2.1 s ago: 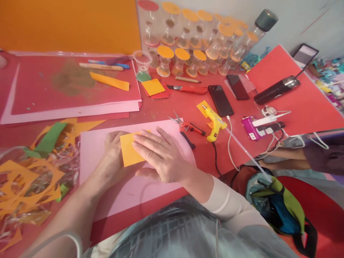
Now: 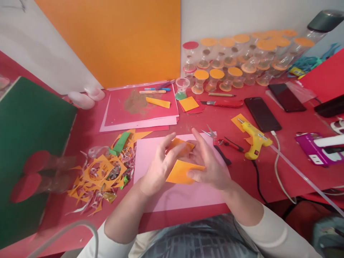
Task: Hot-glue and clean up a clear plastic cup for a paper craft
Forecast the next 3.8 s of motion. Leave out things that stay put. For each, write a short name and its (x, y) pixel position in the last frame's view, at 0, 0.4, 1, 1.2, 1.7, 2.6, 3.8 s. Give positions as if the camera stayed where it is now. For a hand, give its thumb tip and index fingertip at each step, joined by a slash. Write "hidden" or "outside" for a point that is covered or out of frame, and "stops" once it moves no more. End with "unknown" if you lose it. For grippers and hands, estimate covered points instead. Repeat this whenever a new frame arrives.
clear plastic cup hourglass with orange paper ends: (183, 161) (186, 161) (182, 171) (182, 171) (182, 169) (180, 157) (184, 155)
left hand: (181, 162)/(183, 144) (174, 198)/(174, 135) (181, 187)/(183, 147) (182, 187)/(183, 149) (183, 186)/(184, 147) (182, 181)/(169, 128) (187, 178)/(173, 130)
right hand: (188, 174)/(192, 129) (179, 184)/(205, 135) (183, 194)/(202, 145) (183, 190)/(197, 146) (186, 190)/(201, 143) (182, 175)/(198, 129) (185, 170)/(200, 126)

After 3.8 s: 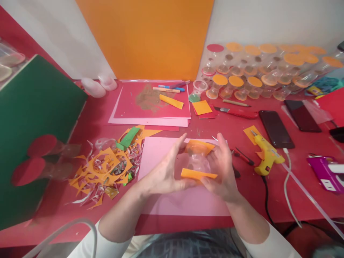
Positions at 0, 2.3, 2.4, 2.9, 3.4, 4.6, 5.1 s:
clear plastic cup hourglass with orange paper ends: (198, 161) (193, 164) (194, 163) (195, 155) stops
left hand: (199, 186)/(189, 133) (190, 180)/(187, 136) (191, 178)/(187, 136) (191, 165)/(182, 132) (190, 167)/(181, 133) stops
right hand: (200, 177)/(218, 133) (207, 181)/(208, 133) (203, 177)/(206, 134) (207, 175)/(211, 130) (203, 171)/(209, 132) (204, 171)/(207, 132) (207, 181)/(208, 132)

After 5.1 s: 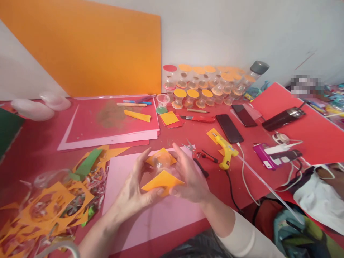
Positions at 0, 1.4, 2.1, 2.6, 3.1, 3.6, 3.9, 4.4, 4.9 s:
clear plastic cup hourglass with orange paper ends: (162, 171) (163, 173) (162, 175) (163, 176) (165, 179) (167, 178) (173, 175) (168, 184) (127, 165)
left hand: (161, 184)/(150, 150) (165, 186)/(151, 152) (165, 188)/(152, 151) (165, 191)/(152, 150) (168, 194)/(153, 151) (167, 200)/(152, 152) (169, 199)/(153, 148) (166, 183)/(168, 167) (140, 173)/(135, 171)
right hand: (171, 195)/(173, 144) (169, 190)/(171, 146) (171, 185)/(173, 145) (173, 194)/(175, 145) (170, 193)/(175, 146) (171, 185)/(172, 145) (190, 167)/(175, 143) (185, 187)/(169, 146) (196, 168)/(204, 146)

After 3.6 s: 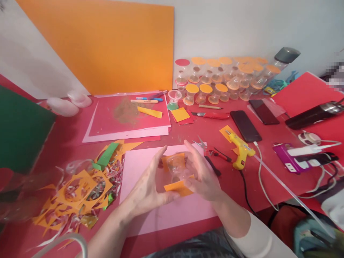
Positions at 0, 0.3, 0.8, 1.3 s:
clear plastic cup hourglass with orange paper ends: (178, 173) (185, 170) (180, 178) (141, 158)
left hand: (178, 194)/(164, 146) (180, 193)/(165, 143) (177, 177)/(179, 162) (153, 166)/(148, 164)
right hand: (183, 180)/(184, 141) (203, 164)/(187, 139) (198, 182)/(180, 142) (208, 165)/(217, 143)

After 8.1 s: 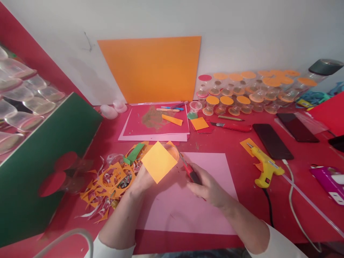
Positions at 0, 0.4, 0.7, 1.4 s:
left hand: (173, 162)/(171, 148) (173, 165)/(170, 146) (176, 160)/(178, 151) (174, 161)/(168, 148)
right hand: (187, 185)/(180, 172) (187, 185)/(181, 172) (188, 183)/(183, 173) (188, 184)/(188, 179)

